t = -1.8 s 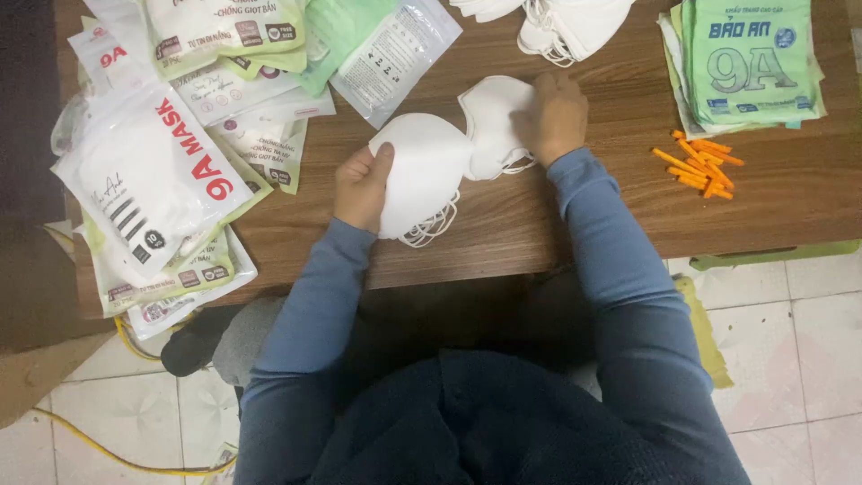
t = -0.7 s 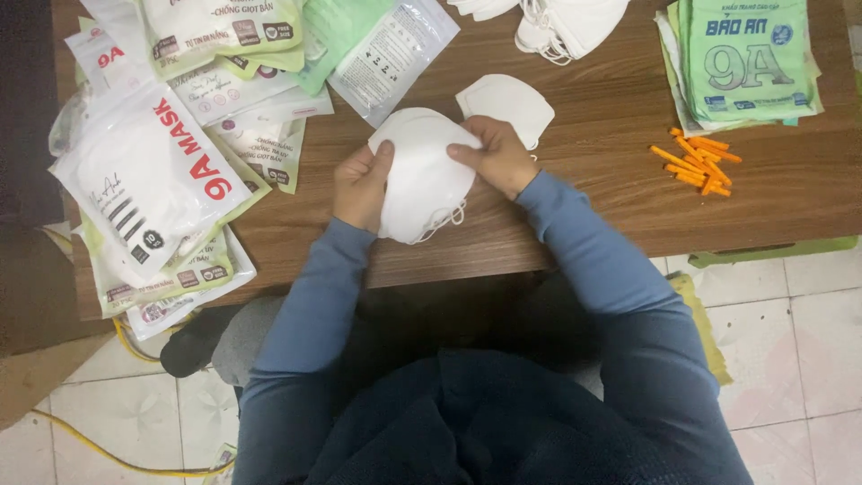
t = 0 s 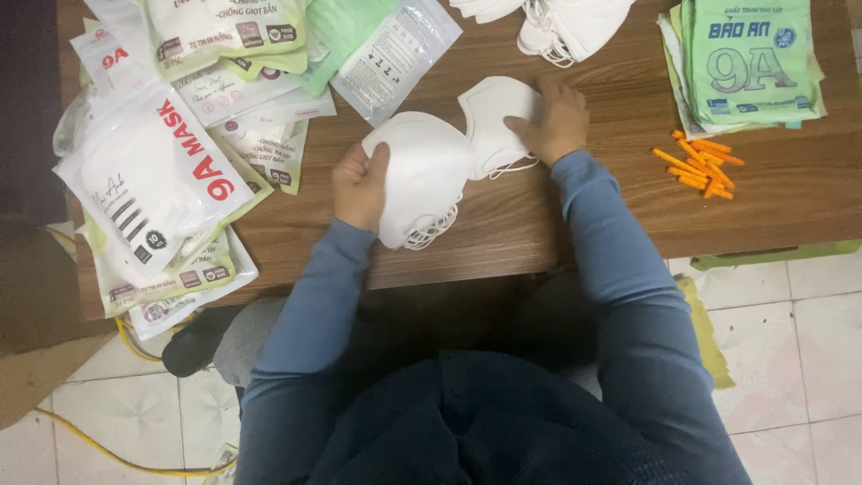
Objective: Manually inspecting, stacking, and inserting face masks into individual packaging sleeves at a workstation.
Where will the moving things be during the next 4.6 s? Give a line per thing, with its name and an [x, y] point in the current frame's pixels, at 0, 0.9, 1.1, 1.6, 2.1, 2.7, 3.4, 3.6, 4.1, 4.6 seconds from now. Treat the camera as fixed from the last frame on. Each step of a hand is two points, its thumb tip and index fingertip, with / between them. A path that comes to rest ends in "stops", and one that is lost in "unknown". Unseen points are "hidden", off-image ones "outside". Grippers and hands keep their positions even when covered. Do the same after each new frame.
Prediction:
white folded face mask: [497, 124] [498, 130] [502, 121] [455, 157] hidden hidden hidden hidden hidden hidden
white folded face mask: hidden hidden hidden hidden [491, 129] [496, 128] [431, 179] [429, 179] hidden hidden
white folded face mask: hidden hidden hidden hidden hidden hidden [508, 114] [508, 114] [508, 114] [497, 128]
left hand: [384, 147]/[389, 135] [398, 161]/[406, 148] [398, 158]/[402, 145] [383, 138]/[396, 143] [391, 146]/[399, 147] [393, 151]/[398, 144] [386, 145]/[397, 147] [383, 142]/[399, 148] [387, 144]/[398, 147] [391, 150]/[399, 143]
right hand: [507, 120]/[535, 84] [528, 108]/[529, 104] [535, 86]/[531, 80] [481, 117]/[480, 110] [500, 110]/[508, 98] [515, 119]/[522, 111] [444, 166]/[447, 140] [442, 167]/[448, 144] [457, 130]/[467, 112] [507, 123]/[528, 97]

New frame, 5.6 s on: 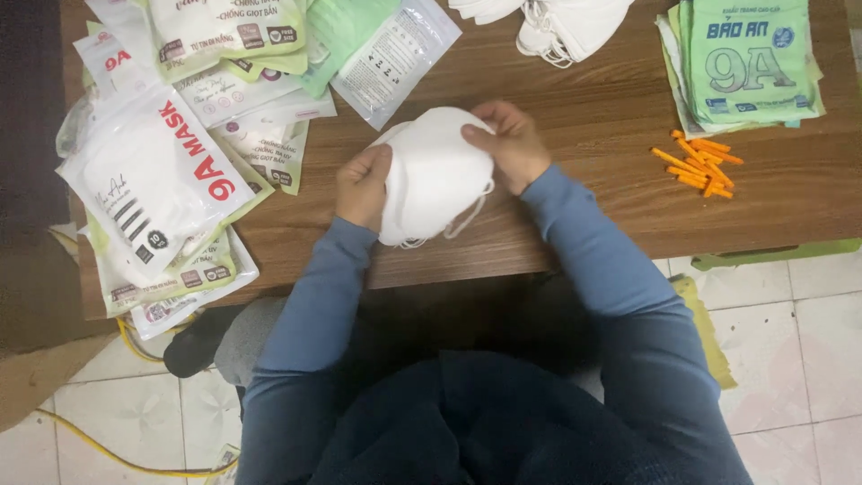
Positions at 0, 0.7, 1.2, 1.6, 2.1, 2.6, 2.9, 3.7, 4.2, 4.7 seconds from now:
thick stack of white face masks: [420, 186] [424, 178] [391, 151] [356, 148] [399, 167] [416, 179] [413, 175] [404, 174] [404, 167] [412, 186]
small stack of white face masks: hidden hidden [432, 178] [418, 167] [488, 118] [490, 126] [506, 118] [506, 118] [501, 121] [503, 86]
white folded face mask: [444, 164] [428, 172] hidden hidden hidden hidden hidden hidden hidden hidden
white folded face mask: hidden hidden hidden hidden hidden [489, 114] [495, 111] [449, 139] hidden hidden
left hand: [385, 145]/[394, 146] [384, 147]/[401, 158] [341, 123]/[347, 121] [335, 117]/[349, 112] [378, 145]/[352, 109] [394, 161]/[398, 147] [390, 159]/[395, 145] [388, 136]/[390, 138] [370, 133]/[378, 136] [390, 151]/[363, 124]
right hand: [460, 125]/[467, 114] [448, 132]/[451, 126] [452, 132]/[452, 117] [411, 226]/[406, 197] [495, 105]/[502, 92] [493, 129]/[519, 77] [502, 121]/[525, 65] [471, 115]/[479, 102] [488, 193]/[500, 174] [455, 191]/[432, 122]

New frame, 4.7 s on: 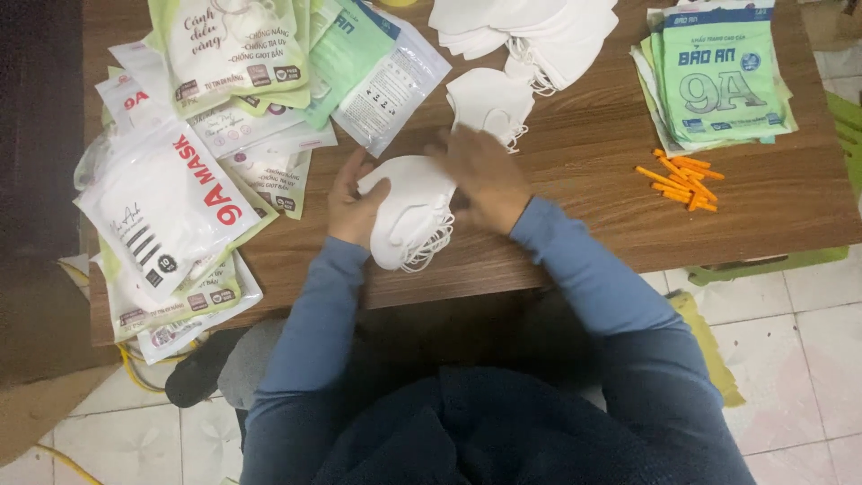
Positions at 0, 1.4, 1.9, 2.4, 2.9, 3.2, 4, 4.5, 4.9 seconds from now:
thick stack of white face masks: [408, 207] [432, 231] [455, 238] [474, 201] [463, 198] [463, 210] [432, 203] [433, 201] [439, 207]
left hand: [387, 175]/[361, 152] [389, 203]/[410, 198] [456, 240]/[416, 149] [472, 192]/[454, 175] [436, 165]/[437, 166] [424, 163]/[438, 178] [398, 144]/[436, 141] stops
right hand: [449, 211]/[425, 147] [447, 240]/[441, 225] [459, 238]/[457, 227] [471, 200]/[471, 176] [467, 189]/[466, 162] [464, 204]/[456, 179] [447, 240]/[440, 178] [456, 227]/[451, 186] [479, 204]/[463, 201]

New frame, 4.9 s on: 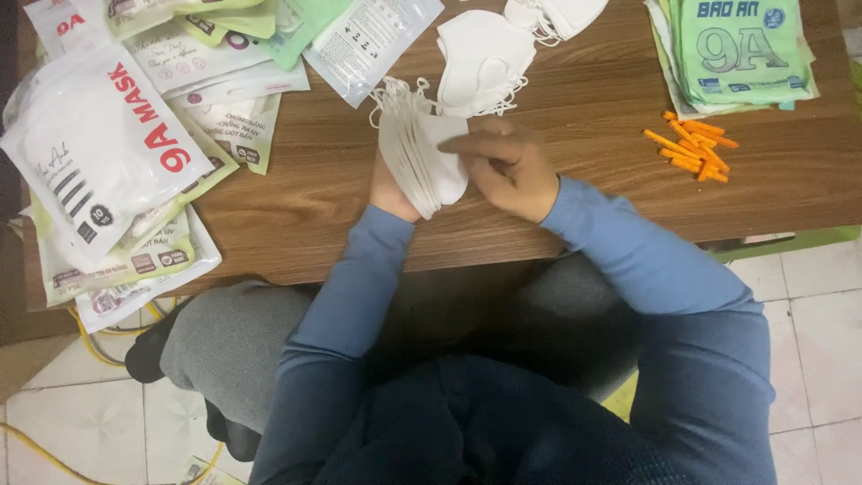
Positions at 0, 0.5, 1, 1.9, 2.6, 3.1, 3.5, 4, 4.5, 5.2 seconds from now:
thick stack of white face masks: [420, 158] [424, 158] [428, 155] [426, 156] [429, 156] [428, 156] [427, 156] [432, 156] stops
left hand: [377, 85]/[421, 86] [382, 86]/[422, 88] [383, 89]/[422, 90] [388, 94]/[423, 93] [390, 97]/[422, 96] [393, 98]/[424, 96] [393, 97]/[423, 95] [397, 100]/[425, 97] stops
right hand: [466, 152]/[447, 149] [451, 171]/[443, 147] [438, 185]/[440, 136] [464, 161]/[437, 125] [446, 179]/[441, 128] [439, 191]/[427, 152] [435, 197]/[433, 146] [442, 185]/[437, 136] [439, 190]/[433, 144] [442, 188]/[440, 130]

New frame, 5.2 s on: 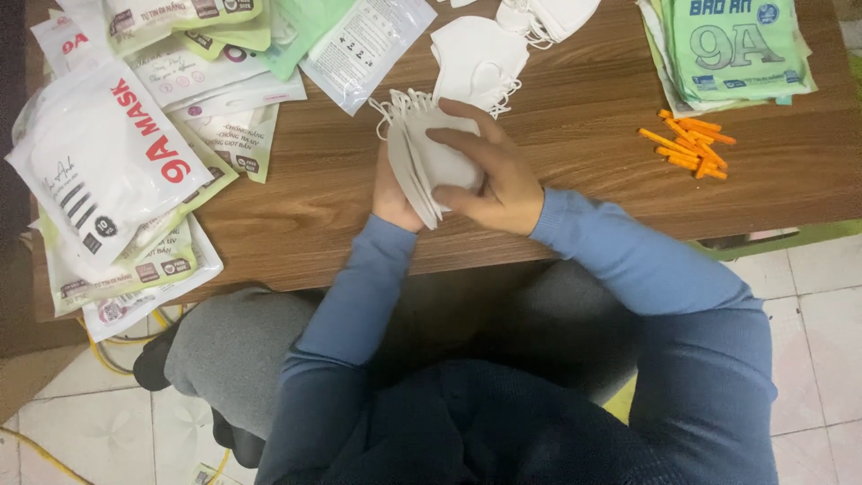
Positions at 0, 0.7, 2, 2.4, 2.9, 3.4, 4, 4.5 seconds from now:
thick stack of white face masks: [431, 159] [432, 156] [415, 129] [436, 135] [343, 97] [290, 84] [253, 91] [200, 103]
green Bao An 9A packaging sleeve: [733, 39] [733, 39] [733, 39] [733, 39] [733, 39] [730, 40] [735, 32] [563, 53]
left hand: [394, 110]/[420, 106] [396, 112]/[419, 109] [427, 138]/[349, 94] [452, 170]/[428, 146] [380, 121]/[369, 107] [327, 105]/[312, 88] [302, 108]/[276, 84] [266, 122]/[226, 99]
right hand: [435, 192]/[431, 135] [429, 195]/[429, 138] [452, 161]/[481, 56] [465, 151]/[457, 125] [557, 75]/[552, 57] [659, 98]/[686, 74] [711, 36]/[709, 48] [539, 10]/[535, 24]

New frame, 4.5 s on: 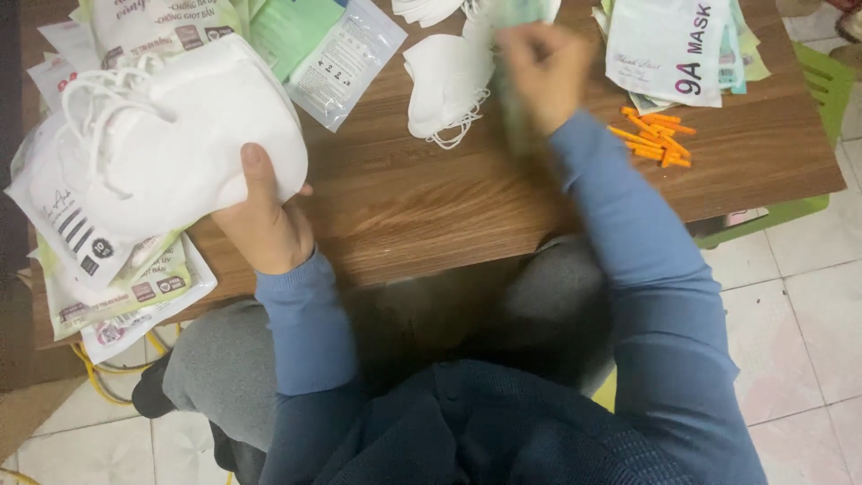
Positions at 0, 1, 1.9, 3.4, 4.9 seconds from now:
thick stack of white face masks: [189, 135] [434, 89] [488, 74] [434, 222] [431, 161]
green Bao An 9A packaging sleeve: [523, 67] [427, 184] [346, 181] [377, 165] [357, 148]
left hand: [252, 148]/[213, 130] [434, 179]/[416, 152] [443, 184]/[411, 144] [393, 167]/[397, 161] [365, 171]/[354, 145]
right hand: [501, 31]/[499, 43] [455, 107]/[453, 77] [501, 78]/[502, 52] [460, 215]/[423, 216] [442, 161]/[427, 133]

